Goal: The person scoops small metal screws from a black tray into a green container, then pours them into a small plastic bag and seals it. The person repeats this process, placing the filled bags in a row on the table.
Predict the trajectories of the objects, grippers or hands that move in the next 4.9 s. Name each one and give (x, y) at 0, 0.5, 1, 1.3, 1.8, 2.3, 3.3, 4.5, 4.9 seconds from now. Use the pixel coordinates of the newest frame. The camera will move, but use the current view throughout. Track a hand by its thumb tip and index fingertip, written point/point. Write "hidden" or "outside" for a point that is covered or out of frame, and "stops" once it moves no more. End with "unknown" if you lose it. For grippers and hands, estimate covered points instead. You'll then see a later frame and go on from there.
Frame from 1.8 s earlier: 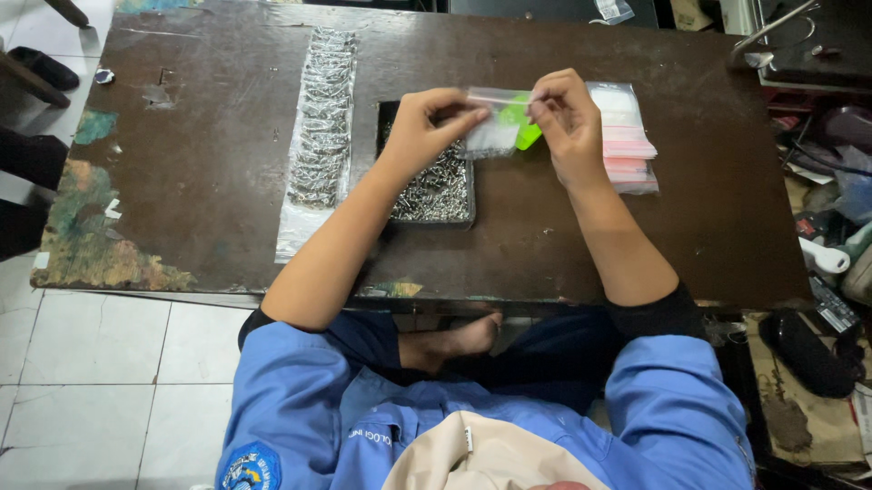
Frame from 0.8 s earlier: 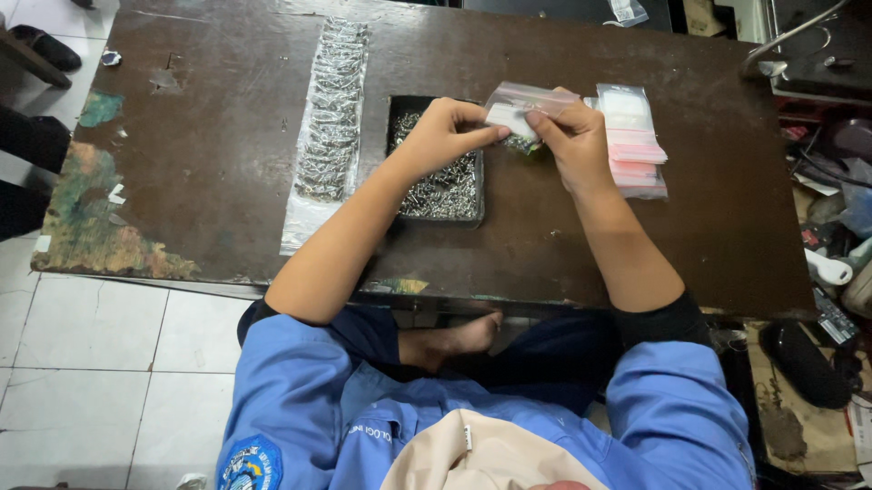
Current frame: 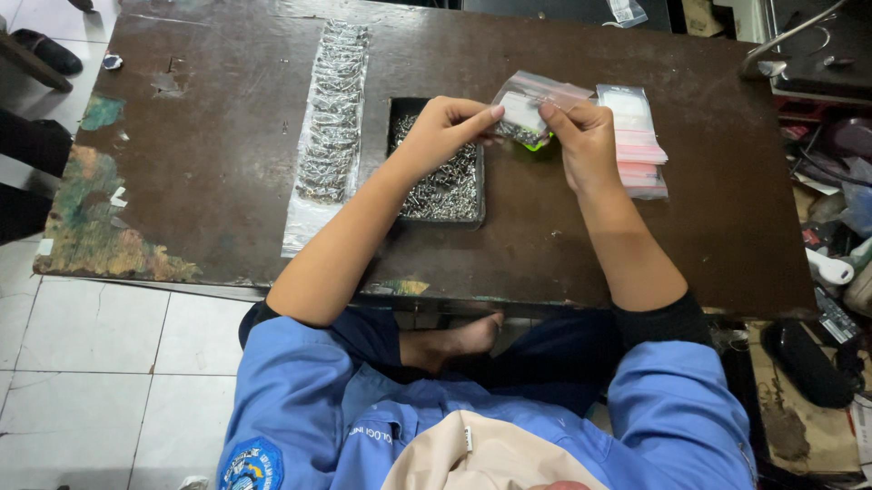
small clear zip bag of screws: (537, 110) (539, 105) (537, 110) (537, 108) (526, 103) (528, 121) (437, 185) (300, 221) (306, 223)
left hand: (503, 115)/(514, 122) (500, 114)/(497, 116) (496, 110)/(495, 115) (499, 113)/(498, 110) (522, 158)/(520, 107) (504, 142)/(501, 138) (443, 233)/(432, 221) (281, 207)/(273, 209) (280, 203)/(282, 211)
right hand: (541, 108)/(539, 118) (547, 105)/(550, 123) (546, 104)/(551, 130) (553, 104)/(551, 72) (535, 110)/(536, 74) (539, 109)/(535, 71) (483, 224)/(479, 204) (326, 214)/(338, 221) (331, 212)/(341, 215)

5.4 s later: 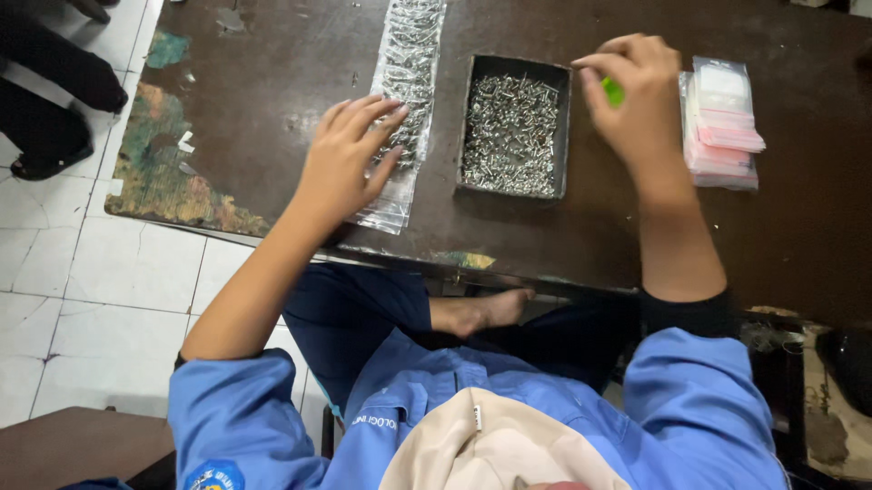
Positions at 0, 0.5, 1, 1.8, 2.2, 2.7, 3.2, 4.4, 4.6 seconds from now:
left hand: (403, 149)/(408, 112) (425, 141)/(426, 92) (427, 126)/(418, 78) (438, 131)/(436, 74) (444, 106)/(435, 53) (454, 14)/outside (437, 11)/outside (435, 83)/(406, 40) (454, 111)/(435, 54)
right hand: (582, 72)/(577, 68) (606, 116)/(642, 26) (609, 114)/(633, 35) (610, 116)/(628, 40) (608, 117)/(626, 40) (606, 123)/(622, 46) (604, 124)/(616, 51) (595, 98)/(613, 36) (503, 50)/(487, 30)

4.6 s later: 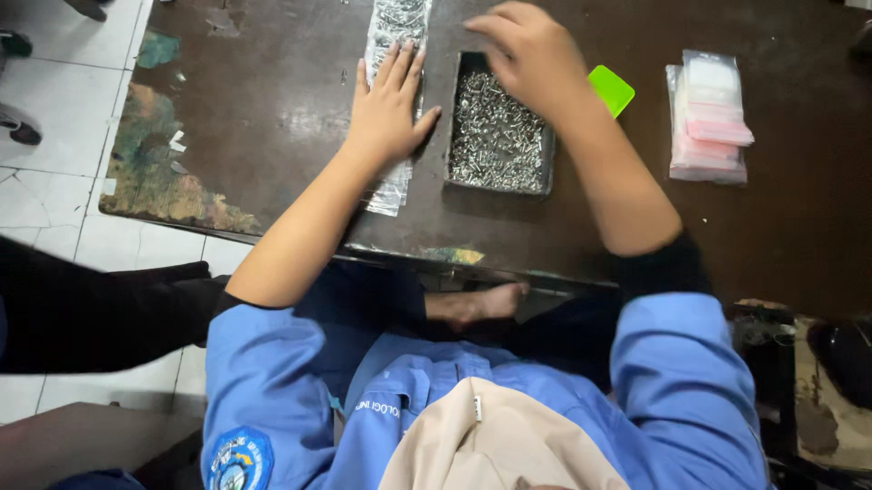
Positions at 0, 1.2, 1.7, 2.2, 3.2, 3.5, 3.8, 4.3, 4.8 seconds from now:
overlapping row of filled screw bags: (390, 143) (366, 131) (339, 129) (287, 120) (295, 128) (307, 109) (313, 102) stops
overlapping row of filled screw bags: (401, 24) (401, 24) (401, 24) (395, 56) (388, 38) (386, 73) (374, 105) (366, 110) (377, 110)
left hand: (440, 106)/(419, 49) (395, 170)/(391, 123) (362, 182)/(356, 136) (321, 168)/(311, 118) (314, 118)/(303, 73) (325, 99)/(319, 57) (333, 87)/(328, 47) (324, 70)/(331, 44) (285, 67)/(276, 19)
right hand: (485, 45)/(468, 25) (396, 66)/(398, 63) (349, 75)/(351, 70) (352, 36)/(388, 1) (382, 62)/outside (381, 101)/(356, 0) (363, 139)/(346, 34) (351, 128)/(355, 24) (449, 56)/outside

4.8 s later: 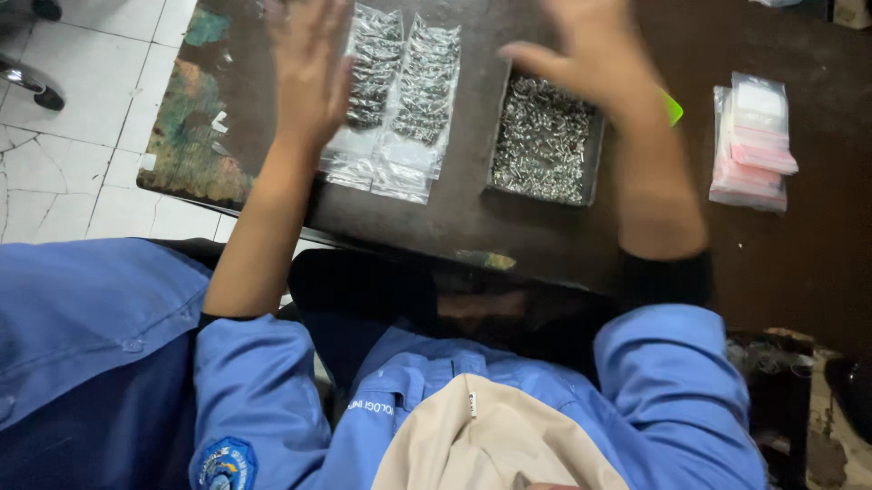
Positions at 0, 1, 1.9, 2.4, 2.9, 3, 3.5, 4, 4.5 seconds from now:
handful of small metal screws: hidden hidden (559, 99) (559, 122) (554, 132) (560, 129) (565, 130) (560, 135) (568, 130)
small metal screw: hidden hidden hidden hidden (572, 127) (587, 117) (673, 121) hidden hidden
left hand: (345, 57)/(340, 8) (583, 28)/(592, 15) (550, 61)/(560, 26) (557, 99)/(565, 76) (550, 101)/(579, 75) (553, 102)/(583, 73) (558, 102)/(591, 73) stops
right hand: (511, 59)/outside (537, 189)/(512, 151) (575, 112)/(571, 101) (602, 105)/(584, 95) (591, 124)/(587, 125) (601, 118)/(596, 115) (688, 113)/(690, 104) (586, 132)/(583, 130) (639, 122)/(644, 126)

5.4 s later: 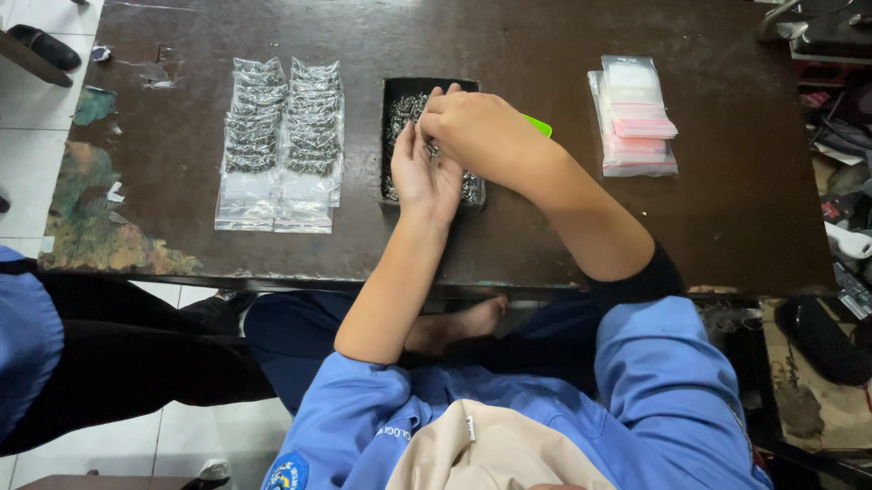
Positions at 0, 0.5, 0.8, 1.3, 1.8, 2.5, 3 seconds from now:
right hand: (456, 135)/(447, 136) (444, 124)/(433, 127) (521, 107)/(520, 112) (525, 103)/(519, 73) (448, 117)/(457, 124) (502, 108)/(519, 100) (462, 214)/(444, 188)

